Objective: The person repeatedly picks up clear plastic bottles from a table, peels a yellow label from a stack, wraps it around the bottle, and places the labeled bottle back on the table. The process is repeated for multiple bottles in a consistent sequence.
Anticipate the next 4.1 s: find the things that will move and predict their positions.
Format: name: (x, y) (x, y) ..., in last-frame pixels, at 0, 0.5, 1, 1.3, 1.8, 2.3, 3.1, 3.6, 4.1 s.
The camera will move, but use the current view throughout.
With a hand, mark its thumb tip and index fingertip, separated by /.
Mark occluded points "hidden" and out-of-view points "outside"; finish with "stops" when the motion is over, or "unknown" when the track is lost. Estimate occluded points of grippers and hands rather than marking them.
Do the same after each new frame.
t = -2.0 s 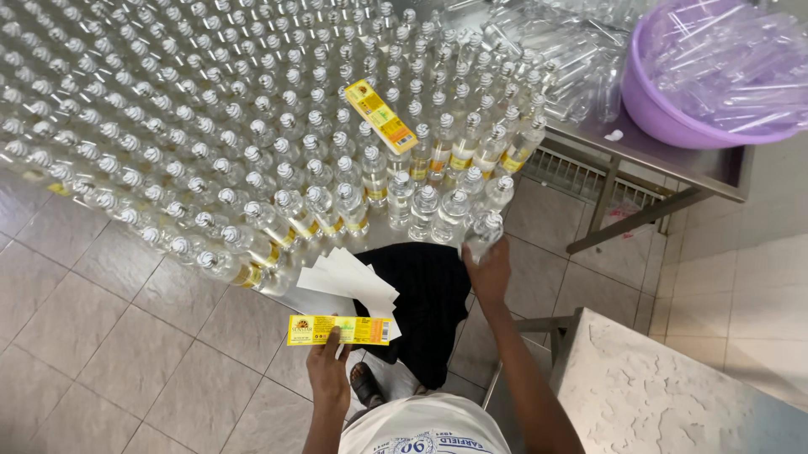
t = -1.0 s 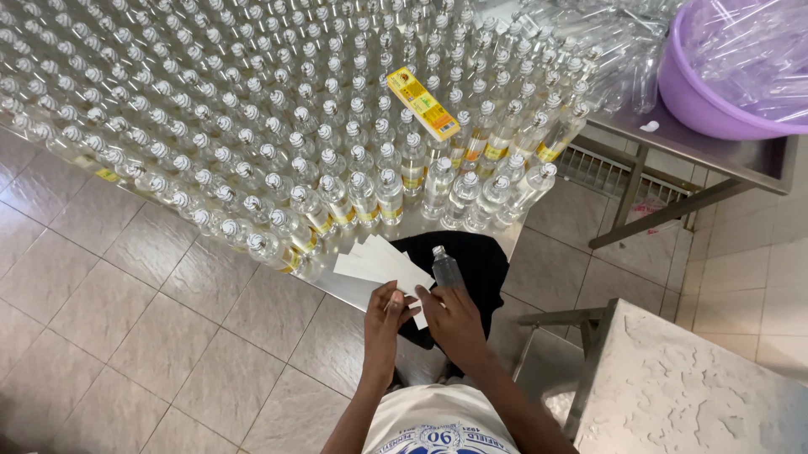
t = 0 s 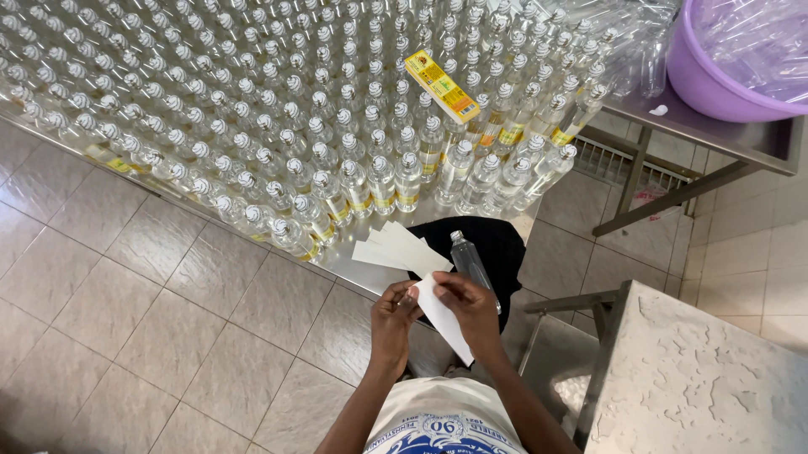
yellow label: (442, 315) (442, 301) (442, 297) (432, 283) (474, 287) (490, 283) (520, 262) (465, 263) (470, 275)
white label backing strip: hidden hidden hidden hidden hidden (469, 280) (396, 251) (410, 251) (410, 251)
left hand: (415, 289)/(421, 284) (433, 290)/(435, 284) (441, 285)/(445, 278) (406, 267)/(408, 257) (466, 266)/(459, 249) (495, 279)/(485, 252) (391, 241)/(369, 232) (464, 274)/(464, 264) (462, 276)/(454, 274)
right hand: (435, 290)/(434, 275) (447, 283)/(442, 280) (456, 282)/(450, 285) (464, 320)/(464, 323) (490, 266)/(485, 273) (488, 277)/(480, 275) (538, 260)/(531, 261) (471, 266)/(465, 260) (495, 281)/(494, 282)

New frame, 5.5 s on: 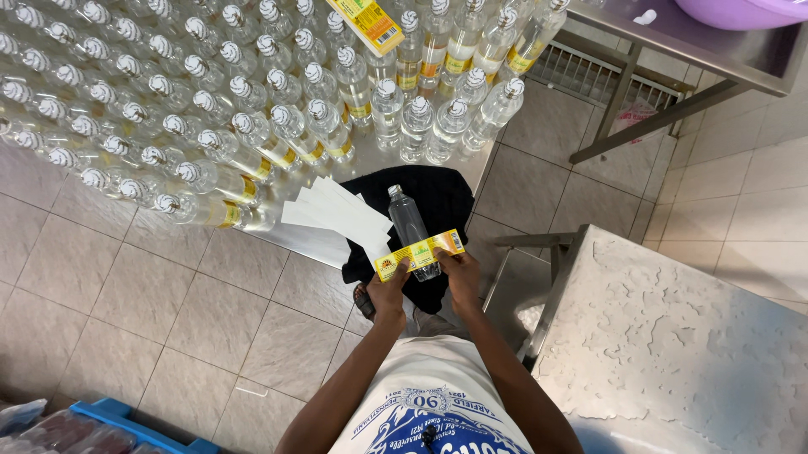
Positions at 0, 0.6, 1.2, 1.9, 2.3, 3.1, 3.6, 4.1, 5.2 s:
clear plastic bottle: (410, 228) (410, 228) (323, 252) (350, 217) (362, 148) (371, 131) (362, 120) (354, 117) (354, 117)
clear plastic bottle: (388, 115) (388, 115) (388, 115) (388, 115) (388, 115) (388, 115) (394, 130) (404, 208) (387, 239)
yellow label: (419, 255) (415, 254) (371, 260) (366, 234) (368, 169) (375, 150) (363, 139) (357, 135) (357, 135)
stack of yellow labels: (367, 18) (367, 18) (367, 18) (367, 18) (367, 18) (367, 18) (367, 18) (367, 18) (352, 1)
left hand: (408, 257)/(400, 265) (408, 260)/(390, 261) (373, 267)/(350, 249) (383, 235)/(359, 197) (369, 174)/(347, 150) (365, 151)/(370, 148) (364, 136)/(356, 140) (368, 246)/(375, 222) (333, 281)/(340, 264)
right hand: (431, 248)/(438, 247) (407, 266)/(439, 244) (355, 295)/(399, 229) (357, 242)/(365, 199) (370, 172)/(377, 146) (384, 102)/(390, 90) (380, 107)/(389, 85) (399, 169)/(405, 172) (387, 1)/outside

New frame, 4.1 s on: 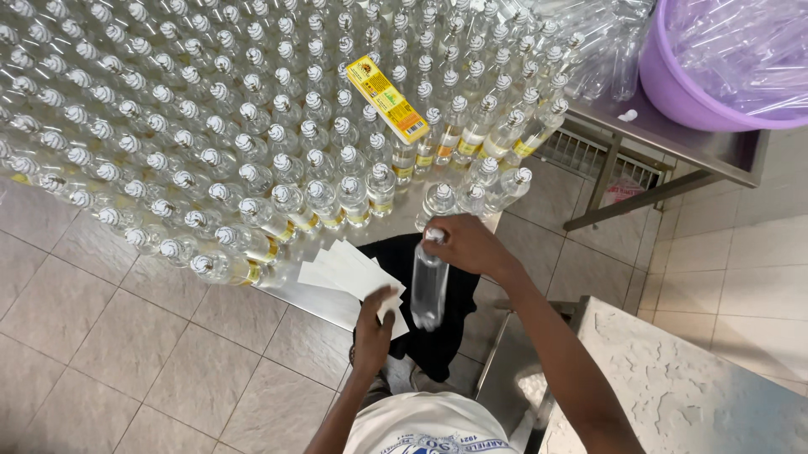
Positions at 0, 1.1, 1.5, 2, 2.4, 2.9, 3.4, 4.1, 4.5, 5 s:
clear plastic bottle: (429, 280) (413, 310) stops
yellow label: hidden (384, 92) (388, 98) (333, 220) (356, 299) (356, 328) (339, 352) (326, 354) (335, 343) (356, 338)
left hand: (388, 312)/(396, 290) (351, 346)/(358, 328) (362, 301)/(372, 290) (317, 253)/(321, 233) (344, 291)/(346, 307) (335, 328)/(339, 318) (328, 349)/(337, 337) (309, 345)/(324, 342) (321, 340)/(337, 339) (337, 343)/(341, 336)
right hand: (424, 243)/(429, 246) (420, 102)/(424, 100) (421, 110)/(423, 111) (390, 252)/(385, 253) (359, 324)/(363, 302) (343, 349)/(349, 307) (339, 357)/(337, 330) (319, 374)/(320, 331) (336, 362)/(333, 323) (353, 352)/(351, 314)

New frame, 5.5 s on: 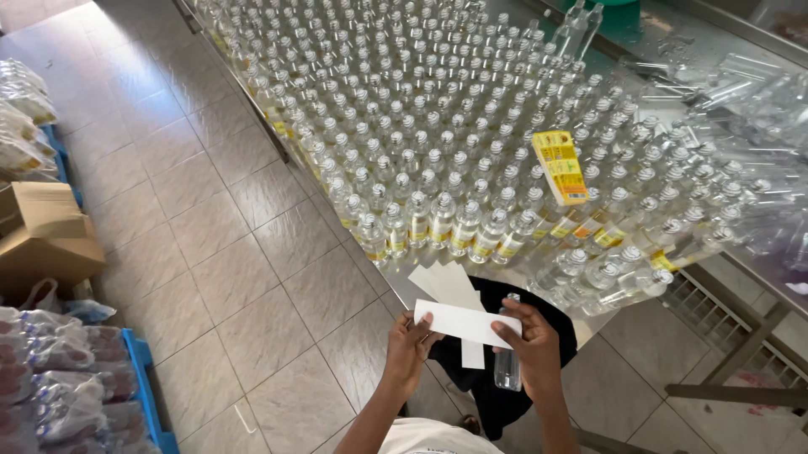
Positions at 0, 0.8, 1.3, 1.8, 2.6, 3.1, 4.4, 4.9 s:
yellow label: (467, 324) (527, 318) (513, 330) (516, 344) (491, 352) (497, 370) (524, 389) (508, 331)
white label backing strip: hidden hidden hidden hidden hidden (488, 339) (466, 290) (466, 290)
left hand: (428, 316)/(426, 315) (504, 315)/(501, 311) (503, 324)/(501, 319) (500, 331)/(509, 321) (483, 323)/(482, 301) (493, 331)/(506, 333) (522, 365)/(529, 359) (502, 335)/(502, 339)
right hand: (496, 325)/(504, 301) (510, 327)/(526, 303) (507, 339)/(509, 320) (532, 334)/(528, 328) (514, 343)/(510, 339) (501, 348)/(498, 338) (571, 378)/(566, 365) (557, 395)/(558, 379)

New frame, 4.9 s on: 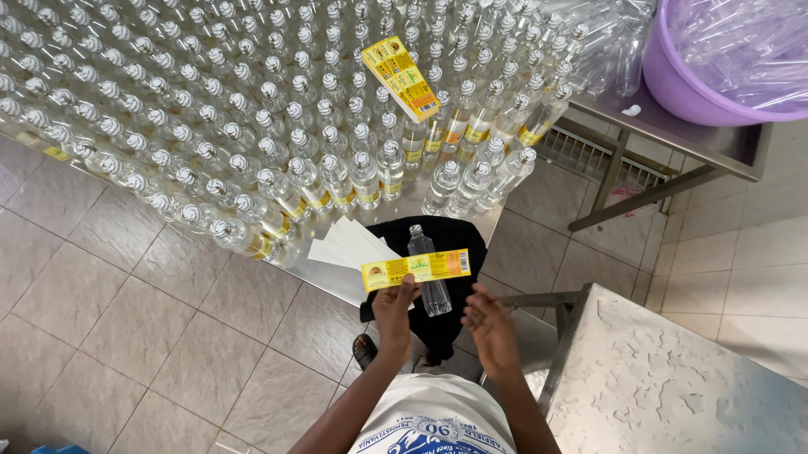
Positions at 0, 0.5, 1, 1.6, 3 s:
clear plastic bottle: (428, 272) (428, 272) (428, 272) (428, 272) (349, 270)
yellow label: (415, 269) (433, 285) (432, 289) (432, 291) (386, 280)
left hand: (411, 277)/(414, 278) (424, 287)/(425, 300) (424, 290)/(422, 302) (426, 294)/(419, 302) (391, 284)/(383, 272)
right hand: (478, 303)/(475, 287) (445, 281)/(452, 292) (442, 286)/(448, 294) (442, 288)/(447, 295) (388, 315)/(406, 275)

